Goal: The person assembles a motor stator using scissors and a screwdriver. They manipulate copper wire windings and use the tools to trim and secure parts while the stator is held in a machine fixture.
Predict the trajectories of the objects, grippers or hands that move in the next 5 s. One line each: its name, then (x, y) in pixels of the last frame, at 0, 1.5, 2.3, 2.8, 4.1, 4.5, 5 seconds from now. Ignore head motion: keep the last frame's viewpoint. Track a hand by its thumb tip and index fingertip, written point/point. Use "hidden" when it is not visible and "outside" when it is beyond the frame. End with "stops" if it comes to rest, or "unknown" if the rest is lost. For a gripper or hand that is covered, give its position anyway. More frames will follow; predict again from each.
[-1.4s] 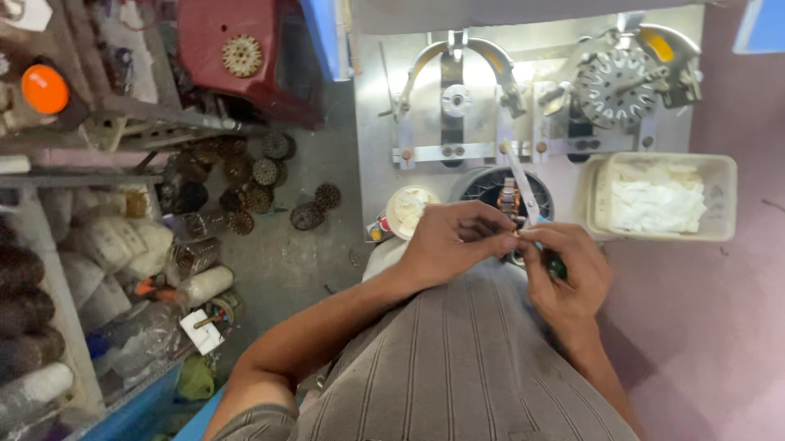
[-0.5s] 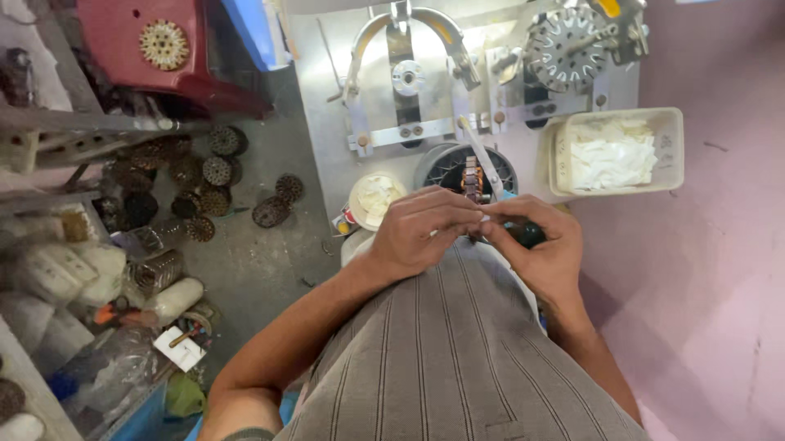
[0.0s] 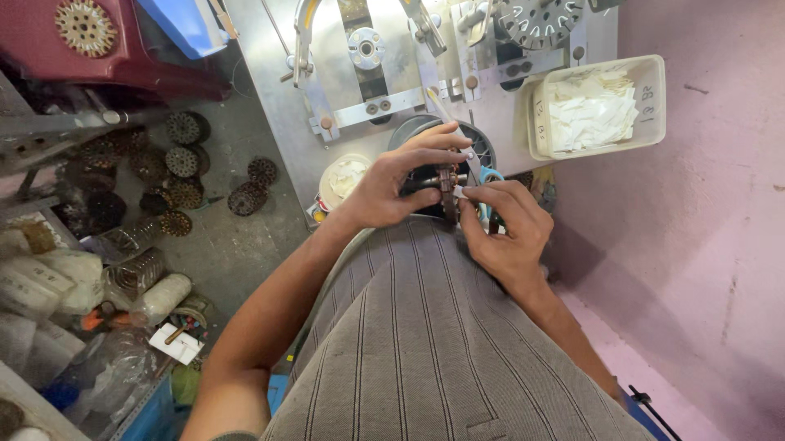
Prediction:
green-handled screwdriver: (494, 222) (499, 186) (484, 177) (564, 177) (523, 212) (496, 199) (522, 177)
copper-wound stator on shaft: (448, 192) (443, 201) (440, 194) (454, 186) (461, 194) (458, 195) (464, 192)
left hand: (440, 201)/(459, 160) (435, 204)/(453, 171) (438, 195)/(447, 163) (465, 228)/(457, 128) (441, 193)/(458, 169) (441, 198)/(453, 173) (444, 190)/(454, 171)
right hand: (466, 200)/(472, 189) (463, 199)/(462, 186) (459, 190)/(461, 174) (566, 176)/(588, 157) (495, 206)/(554, 208) (477, 196)/(515, 189) (494, 181)/(545, 157)

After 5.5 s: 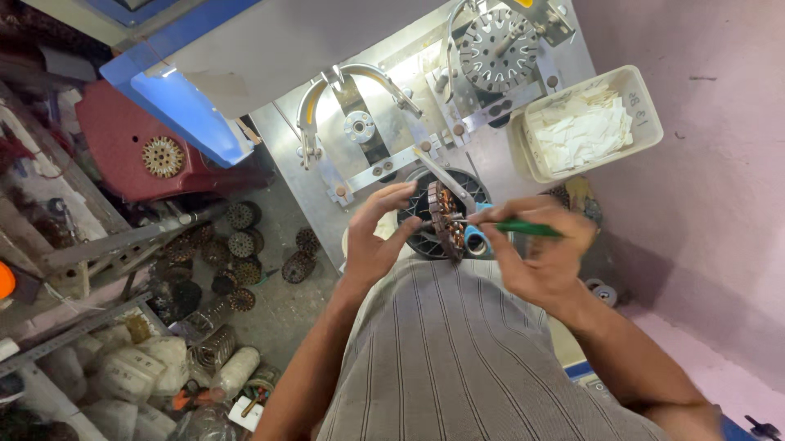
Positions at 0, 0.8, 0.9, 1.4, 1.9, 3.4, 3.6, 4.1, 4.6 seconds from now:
green-handled screwdriver: (513, 227) hidden hidden hidden hidden (483, 241) (481, 241) (488, 231) (496, 212)
copper-wound stator on shaft: (445, 220) (416, 224) (416, 224) (416, 224) (416, 224) (416, 224) (416, 224) (416, 224) hidden
blue-handled scissors: (464, 200) (454, 196) (455, 195) (450, 195) (451, 197) (456, 186) stops
small white insulation paper piece: hidden hidden hidden hidden hidden (441, 230) (440, 230) (445, 226) (443, 199)
left hand: (418, 224)/(409, 194) (371, 241)/(368, 231) (367, 237)/(366, 229) (378, 235)/(372, 232) (371, 239)/(369, 237) (434, 234)/(434, 224) (431, 233)/(432, 222) (440, 238)/(441, 223) (425, 212)/(425, 205)
right hand: (484, 229)/(524, 206) (471, 231)/(482, 214) (471, 232)/(483, 216) (465, 236)/(477, 215) (467, 239)/(480, 215) (449, 234)/(449, 221) (448, 232)/(451, 221) (448, 223)/(456, 214) (460, 207)/(461, 194)

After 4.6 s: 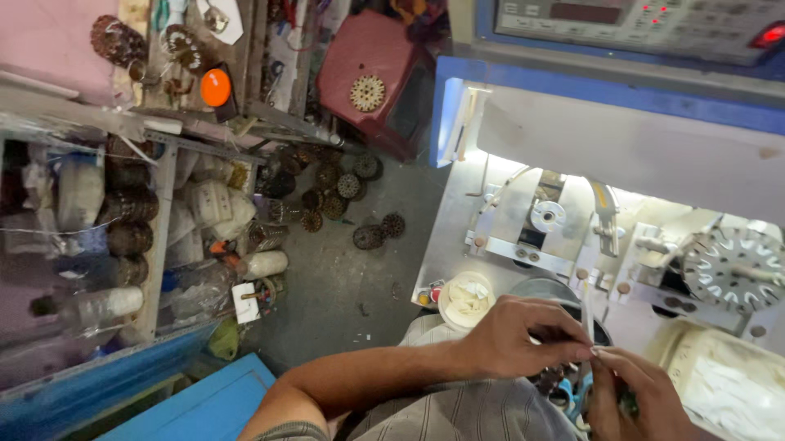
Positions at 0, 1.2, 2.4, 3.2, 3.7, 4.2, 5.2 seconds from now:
green-handled screwdriver: (628, 404) (659, 433) (628, 436) (641, 412) (648, 399) (630, 388) outside
copper-wound stator on shaft: hidden (647, 382) (613, 393) (608, 388) (600, 395) (585, 380) (625, 400)
small white insulation paper piece: (595, 350) (626, 385) (608, 382) (602, 376) (592, 375) hidden hidden
left hand: (581, 353)/(582, 344) (596, 371)/(626, 341) (581, 377)/(610, 362) (582, 370)/(610, 362) (574, 374)/(607, 361) (574, 365)/(604, 352) (582, 371)/(628, 350)
right hand: (593, 365)/(607, 357) (621, 393)/(640, 386) (607, 391)/(625, 393) (594, 392)/(603, 383) (600, 387)/(607, 379) (597, 379)/(615, 379) (617, 430)/outside

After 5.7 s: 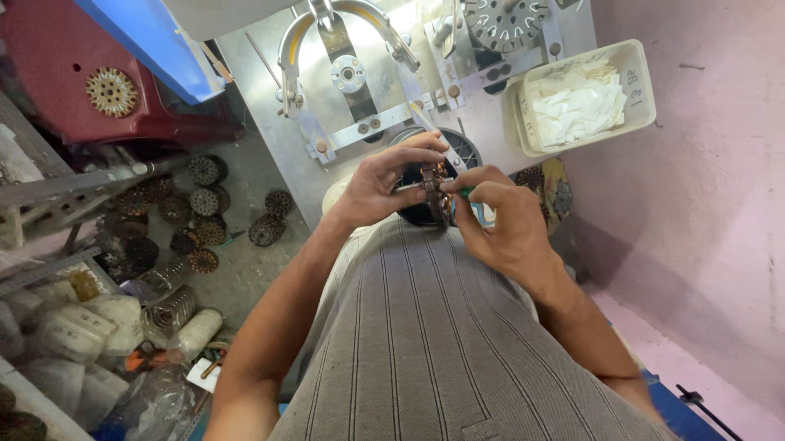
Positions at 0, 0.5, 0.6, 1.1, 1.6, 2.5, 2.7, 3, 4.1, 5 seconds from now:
green-handled screwdriver: (467, 194) (453, 225) (440, 230) (482, 225) (427, 248) (497, 148) (487, 150) (509, 168) (510, 179) (511, 189)
right hand: (459, 203)/(479, 200) (445, 226)/(452, 227) (428, 237)/(420, 237) (455, 212)/(482, 207) (430, 229)/(422, 219) (477, 160)/(515, 104) (475, 162)/(503, 108) (479, 179)/(547, 125) (481, 186)/(508, 168) (481, 192)/(506, 177)

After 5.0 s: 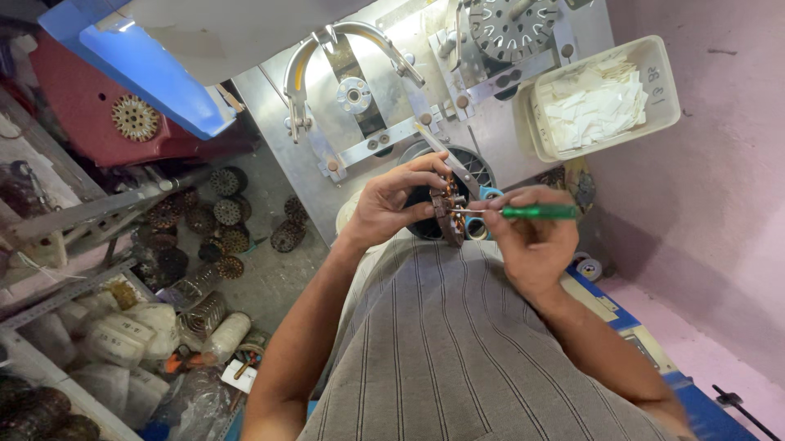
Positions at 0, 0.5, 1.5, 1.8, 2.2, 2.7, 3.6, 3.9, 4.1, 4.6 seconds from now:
green-handled screwdriver: (520, 212) (442, 281) (545, 207) (580, 181) (487, 201) (490, 200) (497, 200) (538, 172) (550, 168) (521, 198)
copper-wound stator on shaft: (449, 211) (444, 206) (443, 217) (417, 198) stops
blue-handled scissors: (469, 181) (469, 181) (469, 181) (469, 181) (456, 173) (446, 158) (398, 187) (414, 198) stops
left hand: (436, 217)/(442, 189) (434, 217)/(439, 189) (435, 214)/(440, 184) (382, 203)/(381, 194) (373, 213)/(369, 207) (375, 211)/(372, 207) (370, 204)/(370, 202) (351, 210)/(350, 205) (348, 202)/(335, 199) (362, 196)/(353, 202)
right hand: (489, 214)/(514, 199) (441, 263)/(436, 256) (463, 226)/(469, 218) (560, 164)/(557, 148) (472, 212)/(487, 202) (467, 199)/(485, 191) (463, 204)/(466, 185) (505, 176)/(504, 162) (514, 174)/(514, 164) (488, 199)/(492, 179)

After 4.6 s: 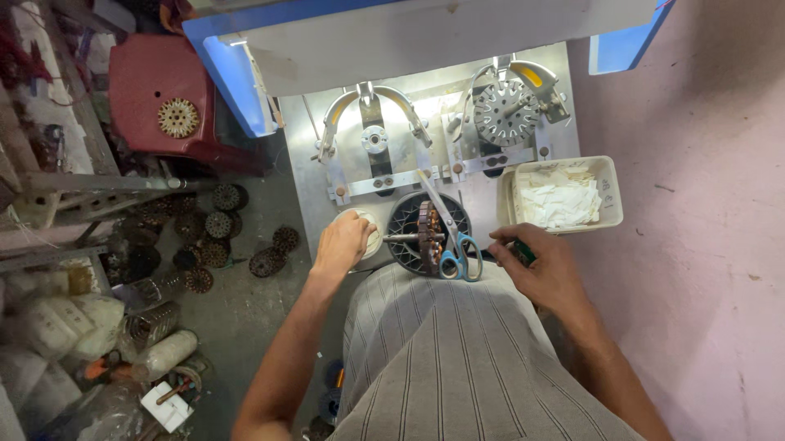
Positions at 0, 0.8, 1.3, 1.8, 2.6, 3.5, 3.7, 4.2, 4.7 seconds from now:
green-handled screwdriver: (520, 251) (509, 273) (483, 274) (475, 289) (488, 276) (476, 296) (478, 292) (473, 278) (455, 280)
small white insulation paper piece: hidden (394, 231) (441, 260) (441, 261) (448, 263) (440, 269) (440, 271) (446, 248) (438, 248)
left hand: (376, 229)/(364, 233) (394, 231)/(393, 225) (435, 256)/(435, 225) (434, 259)/(438, 247) (439, 262)/(443, 251) (430, 273)/(436, 263) (429, 272)/(435, 262) (421, 250)/(438, 213) (421, 250)/(434, 223)
right hand: (493, 246)/(498, 232) (475, 266)/(477, 252) (452, 266)/(459, 258) (447, 269)/(454, 258) (451, 263)/(461, 252) (447, 273)/(451, 262) (448, 273)/(451, 261) (451, 255)/(455, 245) (443, 256)/(442, 249)

